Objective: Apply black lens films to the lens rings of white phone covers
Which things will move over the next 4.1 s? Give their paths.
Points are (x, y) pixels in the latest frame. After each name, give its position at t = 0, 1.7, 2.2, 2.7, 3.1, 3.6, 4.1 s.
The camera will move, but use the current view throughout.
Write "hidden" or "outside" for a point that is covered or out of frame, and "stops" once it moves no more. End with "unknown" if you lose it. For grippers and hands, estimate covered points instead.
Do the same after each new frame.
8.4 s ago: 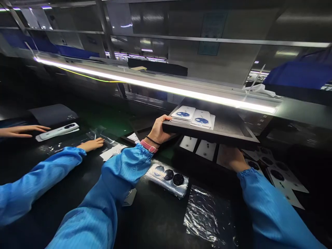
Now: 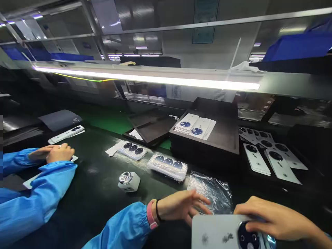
stack of white phone covers: (228, 233) hidden (204, 226) (205, 222) (202, 224) stops
sheet of black lens films: (168, 163) (168, 163) (168, 163) (168, 163) (168, 163) (170, 169) (220, 191)

